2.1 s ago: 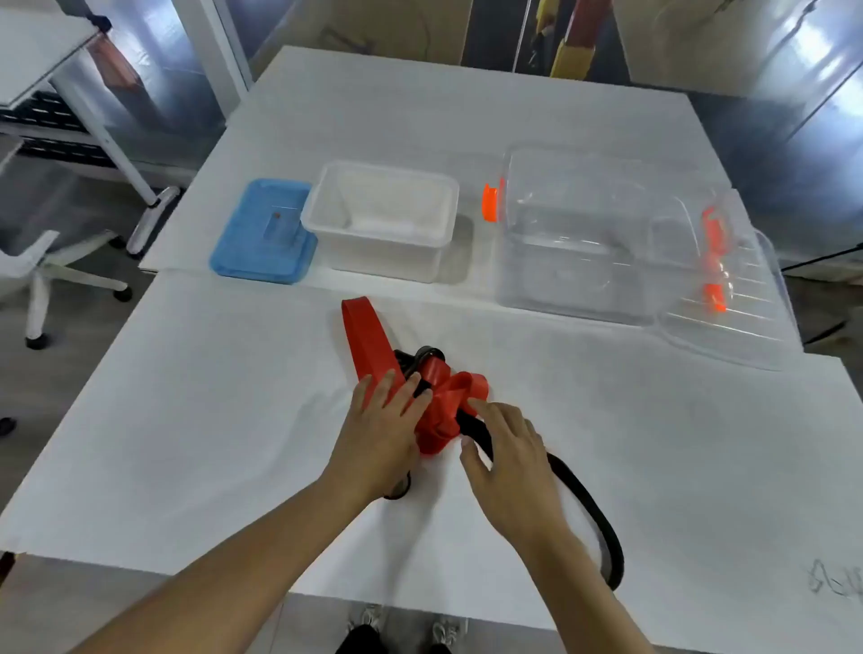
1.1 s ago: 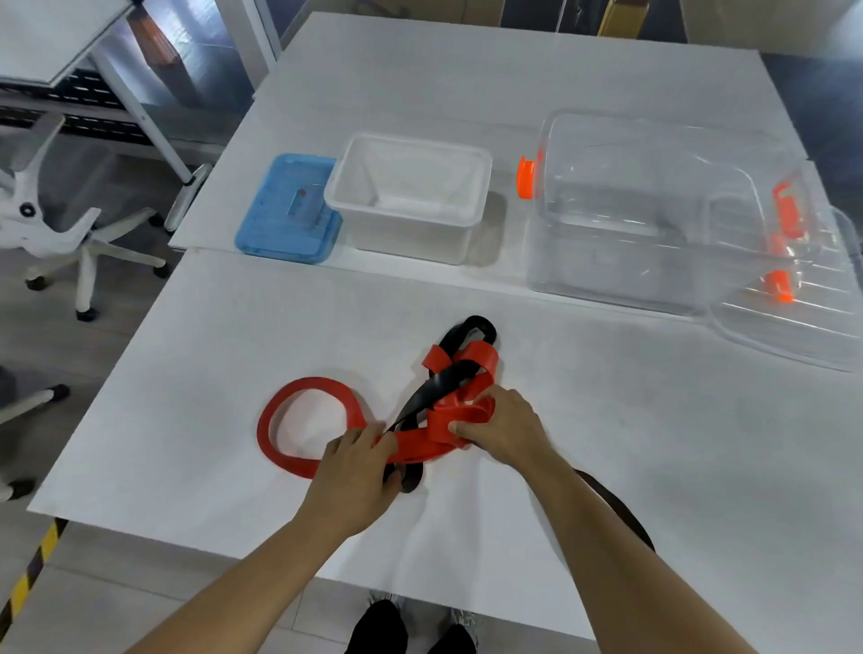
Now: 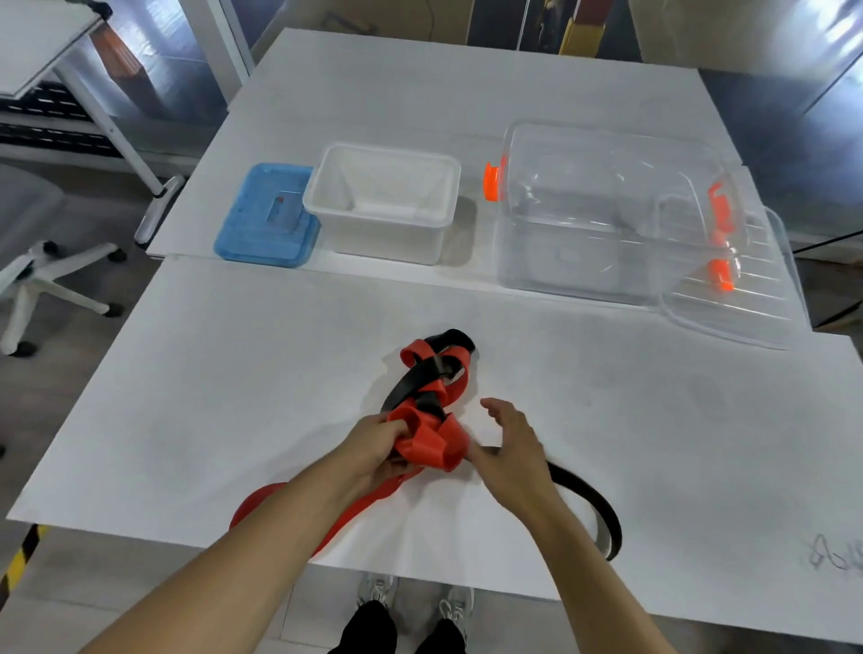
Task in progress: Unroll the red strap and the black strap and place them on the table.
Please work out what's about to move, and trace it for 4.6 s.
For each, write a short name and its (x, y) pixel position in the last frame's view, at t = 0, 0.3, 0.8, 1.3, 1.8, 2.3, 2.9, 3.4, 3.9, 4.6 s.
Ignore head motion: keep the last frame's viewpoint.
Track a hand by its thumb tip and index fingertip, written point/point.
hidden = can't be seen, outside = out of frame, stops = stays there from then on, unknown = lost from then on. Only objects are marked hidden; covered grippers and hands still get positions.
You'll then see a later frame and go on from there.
red strap: (429, 438) (418, 423) (425, 428) (424, 423) (426, 425) (409, 400) (347, 415) (304, 388) (316, 412) (311, 425)
black strap: (429, 391) (459, 438) (465, 412) (474, 414) (495, 424) (508, 410) (598, 388) (660, 311) (606, 327) (561, 368)
left hand: (412, 436)/(422, 424) (391, 421)/(419, 400) (388, 424)/(418, 393) (381, 436)/(399, 405) (386, 413)/(414, 396) (338, 372)/(367, 338) (300, 347)/(310, 307) (197, 313)/(199, 265) (237, 367)/(269, 323) (425, 404)/(421, 360)
right hand: (469, 442)/(479, 404) (477, 419)/(449, 416) (452, 386)/(455, 401) (460, 388)/(460, 387) (494, 362)/(498, 373) (569, 318)/(563, 350) (613, 313)/(618, 326) (813, 305)/(798, 334) (682, 299)/(686, 316) (562, 263)/(551, 270)

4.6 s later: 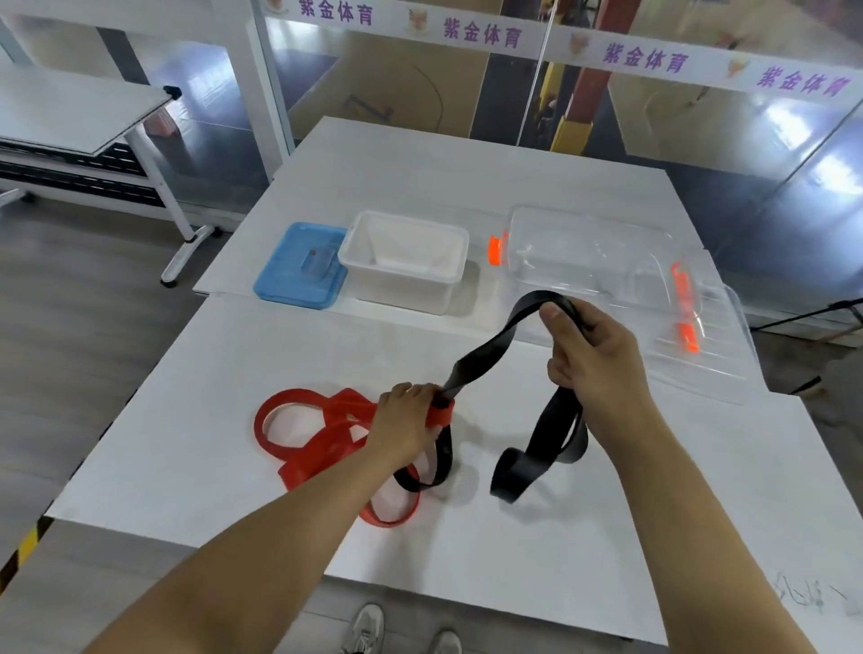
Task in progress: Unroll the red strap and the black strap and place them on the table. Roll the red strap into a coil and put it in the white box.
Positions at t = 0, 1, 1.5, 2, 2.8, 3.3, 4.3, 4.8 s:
red strap: (337, 438) (348, 456) (357, 456) (361, 454) (359, 456) (361, 450) (401, 424) (389, 352)
black strap: (546, 378) (608, 368) (641, 330) (677, 322) (821, 402) outside stops
left hand: (435, 425)/(433, 388) (446, 458)/(442, 461) (468, 458)/(476, 448) (451, 487)/(460, 485) (424, 492)/(427, 466) (443, 444)/(434, 456) (465, 263)/(459, 243) (452, 95)/(427, 50)
right hand: (548, 309)/(541, 313) (685, 226)/(667, 243) (682, 245)/(667, 246) outside/(854, 164) (612, 422)/(617, 396) (529, 437)/(528, 459) (495, 232)/(481, 228) (468, 171)/(483, 161)

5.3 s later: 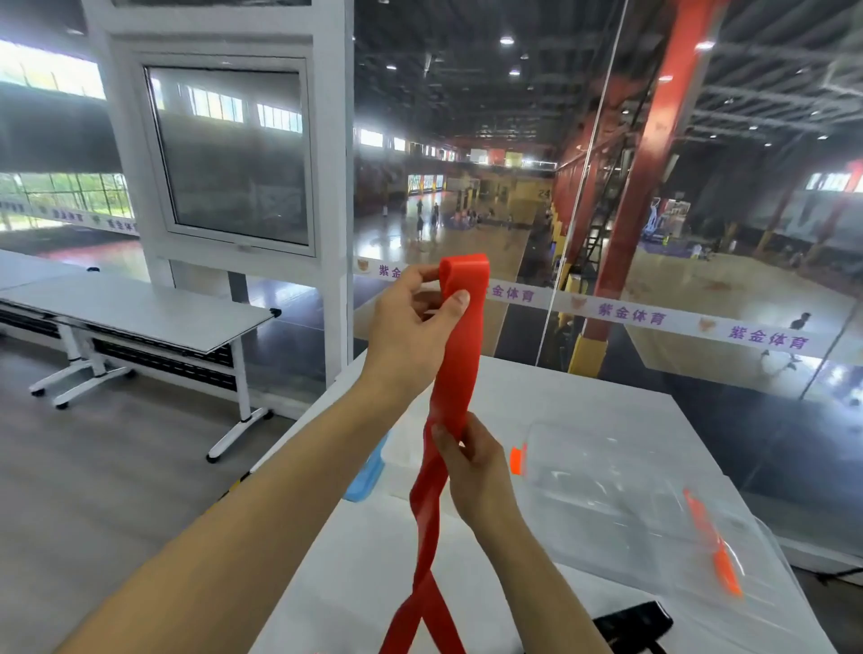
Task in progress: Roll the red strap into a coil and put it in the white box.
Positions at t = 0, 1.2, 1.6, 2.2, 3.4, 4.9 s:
red strap: (431, 479) (444, 435) (500, 408) (458, 583) (490, 648) (458, 652)
left hand: (464, 289)/(448, 270) (430, 185)/(431, 189) (421, 196)/(418, 173) (439, 420)/(425, 407) (424, 525)/(430, 532) (434, 587)/(439, 565)
right hand: (441, 419)/(434, 411) (459, 393)/(401, 413) (507, 382)/(479, 452) (440, 475)/(445, 436) (456, 559)/(455, 534) (423, 607)/(431, 540)

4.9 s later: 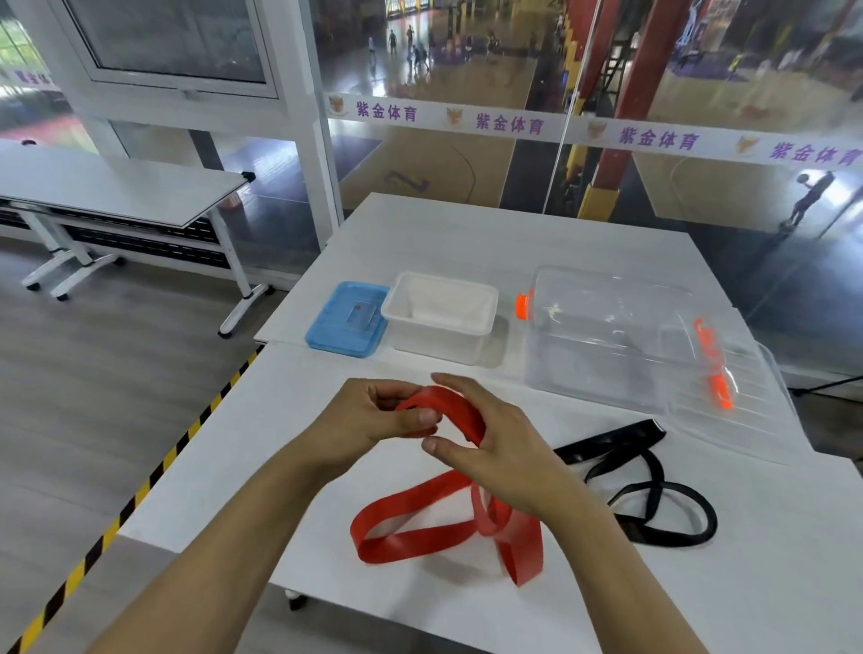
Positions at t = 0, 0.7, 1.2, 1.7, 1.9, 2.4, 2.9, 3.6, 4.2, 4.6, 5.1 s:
red strap: (465, 472) (455, 477) (463, 462) (465, 428) (458, 439) (476, 400) (505, 367) (504, 259) (469, 299) (465, 351) (457, 375)
left hand: (437, 418)/(442, 399) (458, 420)/(459, 418) (452, 403)/(454, 387) (458, 402)/(463, 409) (459, 414)/(463, 414) (457, 368)/(458, 349) (462, 236)/(456, 225) (442, 201)/(443, 215) (449, 268)/(447, 272) (455, 319)/(475, 331) (455, 350)/(463, 340)
right hand: (427, 437)/(431, 377) (436, 446)/(439, 384) (440, 439)/(460, 409) (446, 433)/(452, 385) (436, 452)/(441, 395) (467, 403)/(467, 354) (500, 335)/(480, 317) (477, 291)/(493, 309) (432, 323)/(480, 243) (452, 378)/(464, 305) (446, 403)/(469, 357)

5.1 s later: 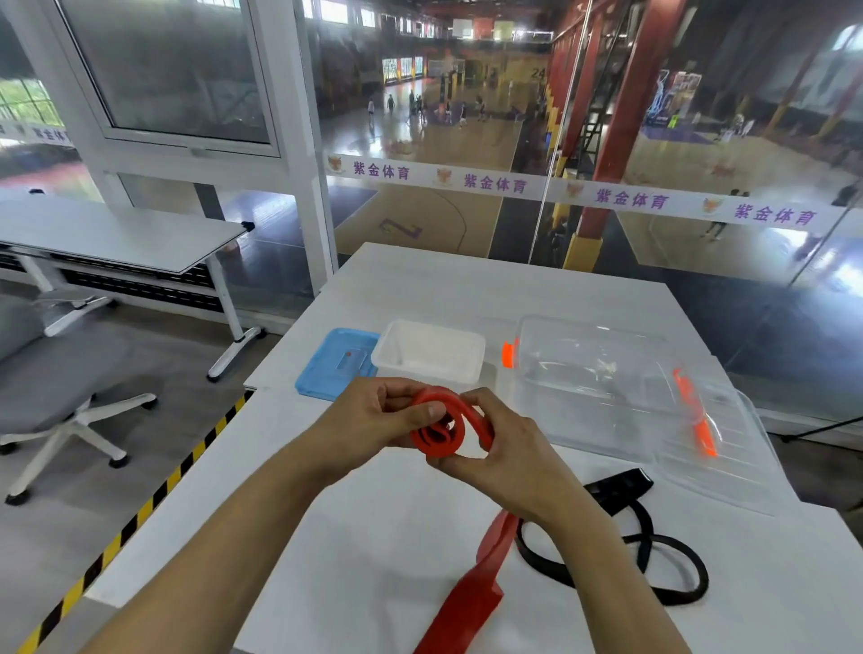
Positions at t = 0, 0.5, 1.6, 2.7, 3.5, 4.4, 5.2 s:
red strap: (441, 429) (453, 420) (456, 441) (439, 484) (454, 455) (462, 351) (473, 398)
left hand: (439, 405)/(447, 394) (443, 400)/(444, 403) (445, 408)/(444, 400) (443, 465)/(447, 446) (433, 428)/(445, 429) (461, 327)/(449, 309) (464, 379)/(460, 399)
right hand: (430, 456)/(453, 410) (436, 439)/(460, 382) (428, 473)/(455, 402) (432, 524)/(444, 466) (421, 486)/(456, 411) (446, 388)/(460, 297) (446, 428)/(476, 358)

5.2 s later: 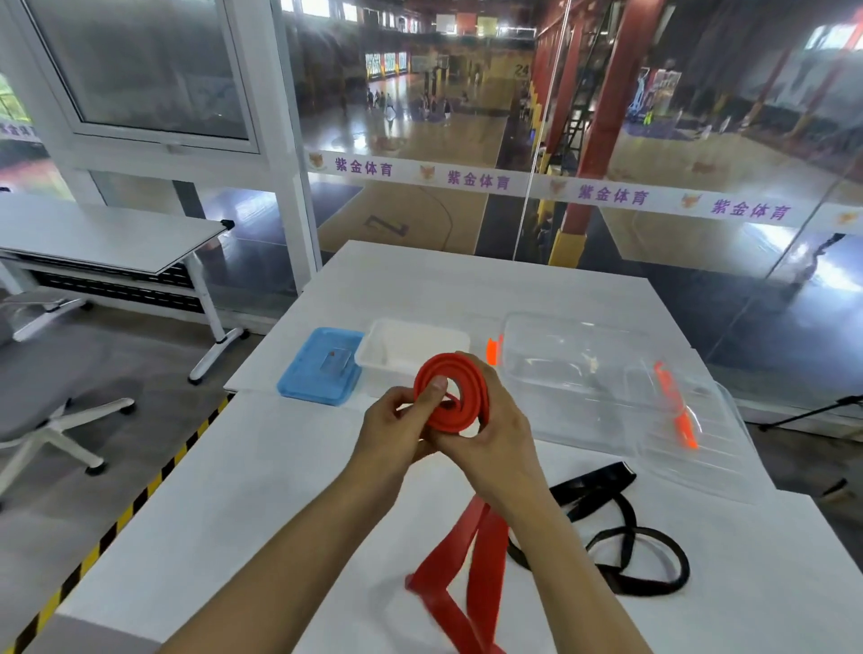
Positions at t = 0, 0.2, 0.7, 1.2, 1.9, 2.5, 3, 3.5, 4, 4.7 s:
red strap: (452, 398) (451, 419) (438, 432) (441, 417) (422, 469) (435, 446) (436, 436) (422, 502) (440, 471) (433, 449)
left hand: (442, 379)/(439, 398) (444, 394)/(448, 395) (447, 411)/(442, 397) (432, 387)/(424, 382) (440, 441)/(441, 443) (440, 424)/(431, 401) (422, 403)/(422, 408) (440, 468)/(442, 454) (431, 434)/(439, 432) (415, 404)/(432, 420)
right hand: (425, 429)/(454, 357) (423, 454)/(449, 371) (430, 466)/(453, 418) (409, 450)/(456, 386) (424, 504)/(430, 416) (428, 489)/(446, 399) (416, 482)/(452, 400) (440, 508)/(435, 433) (436, 495)/(444, 415) (462, 424)/(446, 404)

